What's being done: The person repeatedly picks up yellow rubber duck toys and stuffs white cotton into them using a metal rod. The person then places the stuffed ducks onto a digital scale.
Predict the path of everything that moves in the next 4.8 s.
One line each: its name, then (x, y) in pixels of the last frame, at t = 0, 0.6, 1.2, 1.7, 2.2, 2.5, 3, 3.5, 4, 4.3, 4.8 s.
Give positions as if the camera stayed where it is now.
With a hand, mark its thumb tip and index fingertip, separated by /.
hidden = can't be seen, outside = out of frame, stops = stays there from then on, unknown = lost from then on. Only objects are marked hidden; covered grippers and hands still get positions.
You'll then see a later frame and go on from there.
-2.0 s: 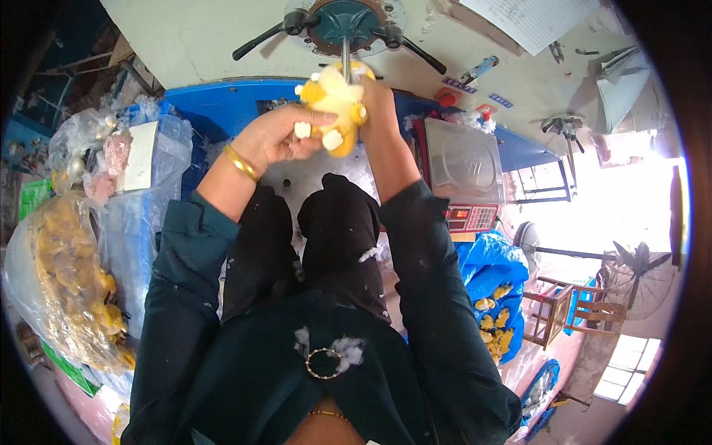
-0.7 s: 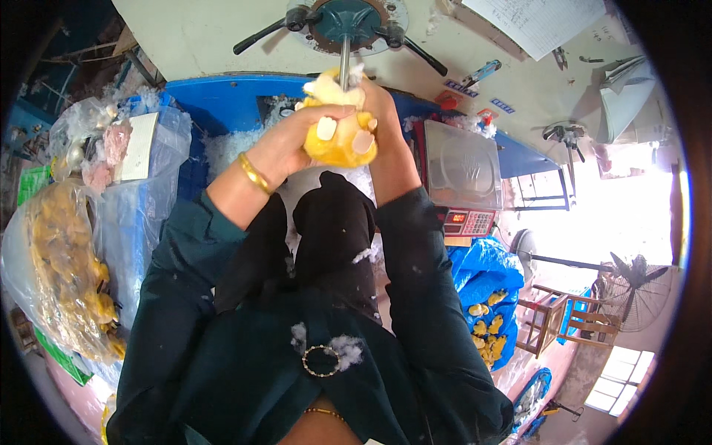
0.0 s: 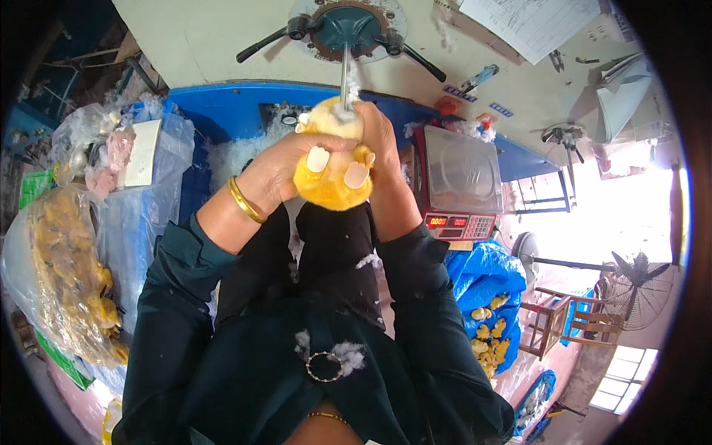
yellow plush duck toy: (333, 156) (322, 172) (342, 183) (447, 176) (457, 190) (456, 188) (471, 216) hidden hidden hidden hidden
yellow plush duck toy: hidden hidden hidden hidden hidden hidden hidden hidden (126, 200) (179, 194) (268, 220)
left hand: (348, 139)/(355, 134) (340, 164)/(348, 154) (347, 188)/(345, 160) (345, 209)/(346, 188) (323, 225)/(323, 218) (309, 231)/(310, 224) (284, 231)/(281, 224) (108, 296)/(108, 302) (129, 209)/(124, 208) (153, 194)/(164, 191) (213, 203)/(219, 213)
right hand: (340, 110)/(329, 113) (359, 118)/(346, 126) (349, 180)/(368, 160) (468, 176)/(467, 180) (460, 225)/(475, 221) (464, 204)/(477, 189) (451, 229)/(457, 215) (471, 261)/(474, 259) (291, 214)/(283, 198) (248, 237)/(237, 217) (284, 214)/(279, 201)

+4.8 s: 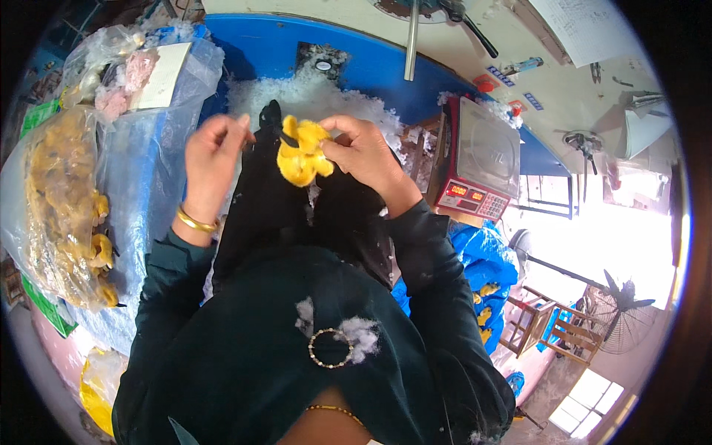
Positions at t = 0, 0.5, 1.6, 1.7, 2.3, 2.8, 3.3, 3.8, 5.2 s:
yellow plush duck toy: (303, 151) (334, 175) (396, 73) (396, 69) (387, 87) (393, 113) (400, 73) (396, 84) (381, 89)
left hand: (247, 124)/(250, 136) (317, 166)/(319, 160) (389, 48)/(387, 42) (392, 48)/(384, 44) (414, 34)/(393, 38) (410, 72)/(390, 76) (414, 75)/(384, 66) (419, 72)/(387, 78) (364, 111)/(353, 89)
right hand: (321, 147)/(317, 133) (348, 171)/(348, 173) (393, 90)/(408, 94) (394, 89)/(407, 94) (403, 105)/(408, 98) (388, 103)/(407, 103) (415, 76)/(420, 60) (372, 88)/(393, 100) (423, 88)/(400, 82)

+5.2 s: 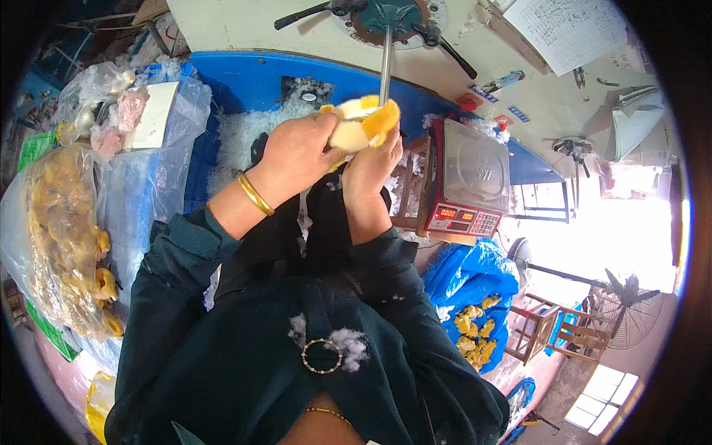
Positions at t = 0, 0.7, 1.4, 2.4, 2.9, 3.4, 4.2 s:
yellow plush duck toy: (360, 126) (370, 129) (365, 87) (363, 79) (358, 93) (355, 100) (368, 91)
left hand: (344, 150)/(332, 128) (386, 147)/(375, 149) (357, 127)/(354, 112) (377, 91)/(377, 88) (354, 90)/(358, 84) (347, 98)/(351, 90) (383, 77)/(398, 81)
right hand: (402, 121)/(380, 116) (384, 100)/(365, 99) (370, 69)/(364, 64) (389, 51)/(380, 56) (391, 69)/(377, 70) (393, 77)/(381, 73) (368, 58)/(359, 58)

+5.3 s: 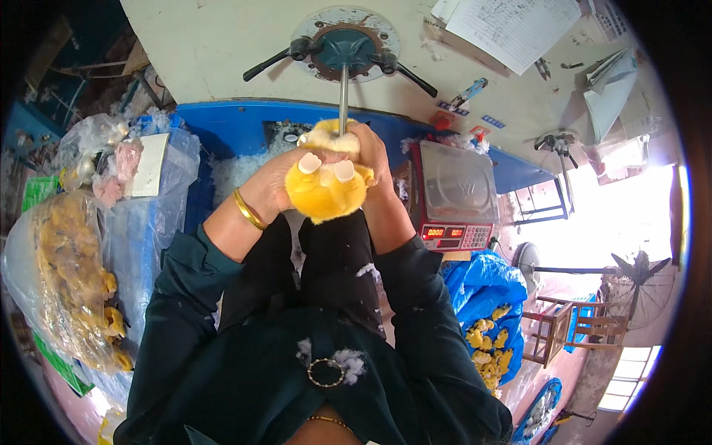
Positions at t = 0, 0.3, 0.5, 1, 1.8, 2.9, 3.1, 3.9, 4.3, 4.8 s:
yellow plush duck toy: (328, 170) (365, 186) (446, 188) (454, 191) hidden hidden hidden hidden hidden hidden
yellow plush duck toy: hidden hidden hidden hidden hidden (258, 224) (272, 236) (334, 202) (349, 160) (340, 155)
left hand: (336, 149)/(354, 152) (315, 183)/(333, 198) (303, 195)/(320, 212) (282, 213)/(294, 223) (146, 263)/(140, 267) (235, 259)/(242, 237) (242, 226)/(256, 217) (324, 207)/(325, 196) (323, 146)/(335, 134) (349, 135)/(330, 142)
right hand: (343, 133)/(330, 129) (405, 160)/(401, 161) (470, 191)/(468, 202) (476, 221)/(494, 215) (488, 274)/(494, 268) (284, 199)/(267, 199) (276, 233)/(273, 217) (355, 195)/(360, 186) (370, 167)/(377, 164) (335, 169)/(353, 161)

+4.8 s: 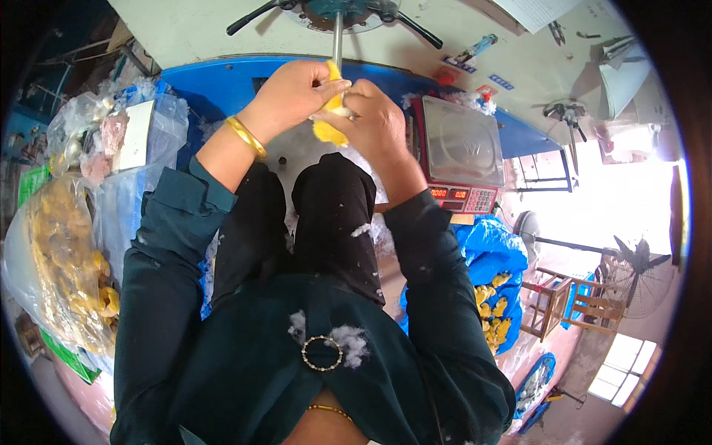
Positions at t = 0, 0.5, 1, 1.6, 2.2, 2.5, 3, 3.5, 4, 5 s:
yellow plush duck toy: (332, 108) (330, 115) (342, 138) (344, 107) (332, 96) (331, 100) (321, 118) (323, 109) (328, 95) (330, 68)
left hand: (341, 85)/(320, 94) (344, 60)/(325, 67) (346, 100)/(331, 101) (346, 89)/(318, 101) (347, 127)/(316, 113) (332, 130)/(317, 103) (306, 147)/(296, 124) (314, 123)/(317, 143) (336, 125)/(325, 130) (351, 94)/(351, 99)
right hand: (327, 123)/(347, 114) (339, 108)/(355, 109) (343, 132)/(354, 123) (315, 131)/(339, 138) (357, 59)/(340, 64) (358, 60)/(342, 72) (359, 104)/(340, 102) (341, 78)/(317, 79) (335, 69)/(318, 74) (335, 41)/(326, 42)

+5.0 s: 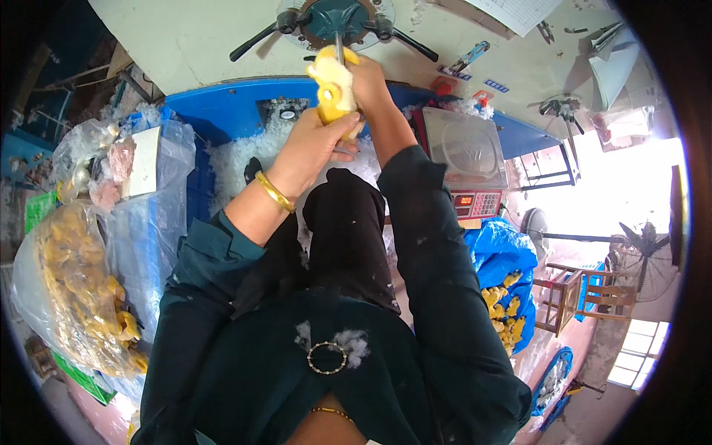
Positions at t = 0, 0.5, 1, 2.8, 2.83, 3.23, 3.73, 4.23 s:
yellow plush duck toy: (335, 89) (333, 82) (332, 96) (337, 128) (336, 130) (335, 140) (328, 165) (455, 154)
left hand: (358, 115)/(358, 119) (337, 90)/(336, 96) (316, 93)/(317, 97) (342, 110)/(356, 113) (341, 110)/(354, 112) (343, 113)/(354, 118) (336, 145)/(350, 154) (292, 182)/(307, 194)
right hand: (336, 61)/(328, 62) (343, 52)/(335, 51) (355, 69)/(346, 71) (341, 78)/(326, 89) (344, 77)/(328, 88) (353, 85)/(329, 96) (356, 129)/(352, 122) (483, 172)/(483, 181)

